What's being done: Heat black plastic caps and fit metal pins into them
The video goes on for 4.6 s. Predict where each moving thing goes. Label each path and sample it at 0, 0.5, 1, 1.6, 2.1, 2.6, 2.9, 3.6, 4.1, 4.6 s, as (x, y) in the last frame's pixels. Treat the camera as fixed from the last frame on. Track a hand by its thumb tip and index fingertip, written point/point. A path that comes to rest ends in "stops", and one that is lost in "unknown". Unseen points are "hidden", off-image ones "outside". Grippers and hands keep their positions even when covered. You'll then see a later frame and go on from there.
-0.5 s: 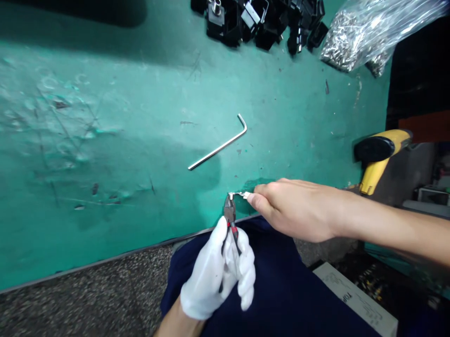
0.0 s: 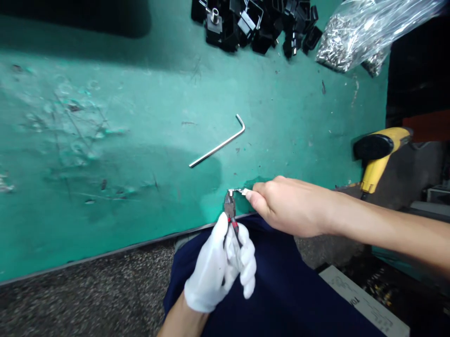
red and black handled pliers: (232, 222) (232, 221) (225, 224) stops
left hand: (228, 217)/(247, 239) (227, 213)/(245, 239) (222, 221)/(230, 247) (226, 223)/(222, 246) (226, 224)/(222, 246) (227, 223)/(223, 245) stops
right hand: (251, 199)/(260, 209) (249, 194)/(265, 212) (251, 200)/(260, 192) (246, 199)/(257, 194) (245, 200)/(255, 191) (245, 201)/(259, 198) (245, 202)/(258, 203) (245, 201)/(258, 196) (244, 202)/(258, 199) (245, 203)/(259, 202)

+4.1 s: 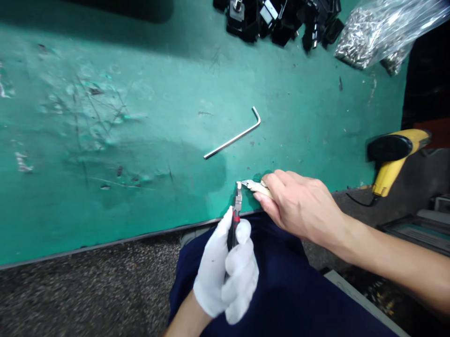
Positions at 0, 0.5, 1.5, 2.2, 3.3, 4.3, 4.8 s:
red and black handled pliers: (236, 218) (236, 218) (236, 220) (237, 218) (237, 227) (248, 226) (202, 242)
cream handled cutters: (259, 188) (260, 189) (267, 186) (260, 174) (267, 177) (313, 164) (277, 165)
small metal pin: (239, 185) (239, 186) (242, 188) (240, 187) (242, 193) (252, 195) (203, 203)
left hand: (235, 216)/(240, 238) (236, 215)/(240, 238) (235, 216)/(243, 247) (235, 215)/(250, 238) (238, 222)/(241, 255) (240, 217)/(260, 247) (192, 229)/(209, 221)
right hand: (258, 196)/(270, 194) (258, 197)/(271, 198) (266, 190)/(277, 200) (250, 187)/(254, 185) (256, 193)/(253, 192) (290, 174)/(286, 171) (259, 172)/(253, 163)

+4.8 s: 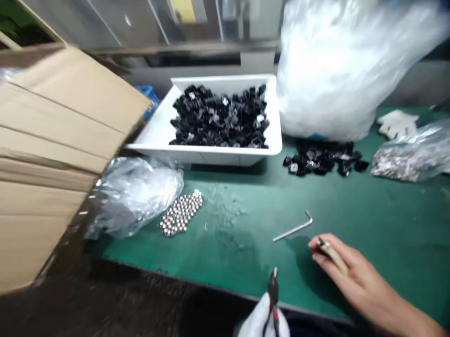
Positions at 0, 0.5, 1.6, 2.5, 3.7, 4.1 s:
red and black handled pliers: (273, 309) (209, 285) (167, 243) (170, 236) (178, 254) (244, 222)
cream handled cutters: (333, 255) (230, 113) (332, 234) (222, 242) (214, 221) (367, 222)
small metal pin: (275, 271) (206, 250) hidden hidden hidden hidden
left hand: (268, 291)/(278, 292) (200, 276)/(216, 289) (176, 250)/(161, 255) (162, 246)/(162, 238) (161, 278)/(161, 258) (248, 223)/(240, 218)
right hand: (318, 256)/(313, 248) (238, 122)/(231, 117) (325, 238)/(318, 223) (224, 238)/(232, 233) (209, 227)/(216, 218) (350, 224)/(350, 210)

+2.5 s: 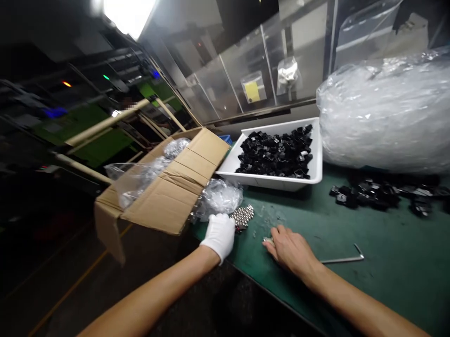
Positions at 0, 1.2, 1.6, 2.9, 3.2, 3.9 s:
red and black handled pliers: (236, 228) (238, 242) (287, 235) (340, 198) (336, 204) (378, 275)
cream handled cutters: (268, 242) (263, 226) (429, 267) outside outside outside
black plastic cap with metal pin: hidden hidden hidden (361, 196) (358, 199) (418, 265)
left hand: (231, 232)/(231, 229) (229, 252)/(229, 241) (290, 235)/(284, 231) (342, 205)/(330, 199) (340, 208)/(333, 212) (406, 296)/(382, 306)
right hand: (270, 242)/(276, 242) (260, 231)/(265, 226) (413, 267)/(416, 252) outside outside (437, 283)/(421, 257)

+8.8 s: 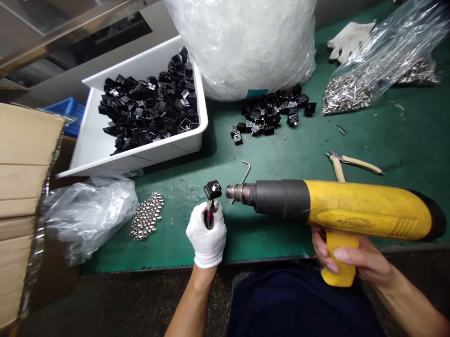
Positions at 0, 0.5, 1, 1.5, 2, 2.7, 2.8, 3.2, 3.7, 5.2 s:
right hand: (341, 255)/(319, 246) (339, 256)/(320, 248) (339, 253)/(314, 234) (340, 254)/(316, 234) (340, 253)/(316, 237) (340, 253)/(317, 237) (341, 255)/(317, 240) (340, 253)/(316, 235) (345, 249)/(319, 229) (345, 250)/(317, 229)

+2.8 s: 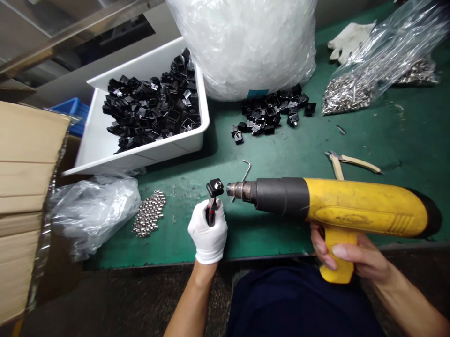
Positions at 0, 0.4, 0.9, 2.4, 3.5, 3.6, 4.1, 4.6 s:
red and black handled pliers: (212, 211) (212, 210) (214, 211) (213, 213) (209, 219) (218, 222) (223, 225) (222, 223)
yellow heat gun: (339, 203) (339, 202) (340, 197) (338, 198) (346, 198) (361, 202) (362, 201) (356, 203)
black plastic cap with metal pin: (215, 187) (216, 188) (219, 188) (220, 189) (219, 195) (232, 205) (236, 211) (232, 209)
left hand: (218, 204)/(214, 203) (218, 204)/(215, 203) (220, 205)/(216, 203) (220, 206)/(216, 203) (223, 215)/(227, 214) (226, 225)/(233, 223) (228, 226)/(237, 235) (225, 224)/(236, 233)
right hand: (339, 251)/(316, 237) (338, 249)/(314, 233) (342, 246)/(317, 227) (342, 246)/(316, 227) (352, 248)/(325, 228) (364, 249)/(335, 230) (383, 252)/(346, 235) (380, 254)/(347, 241)

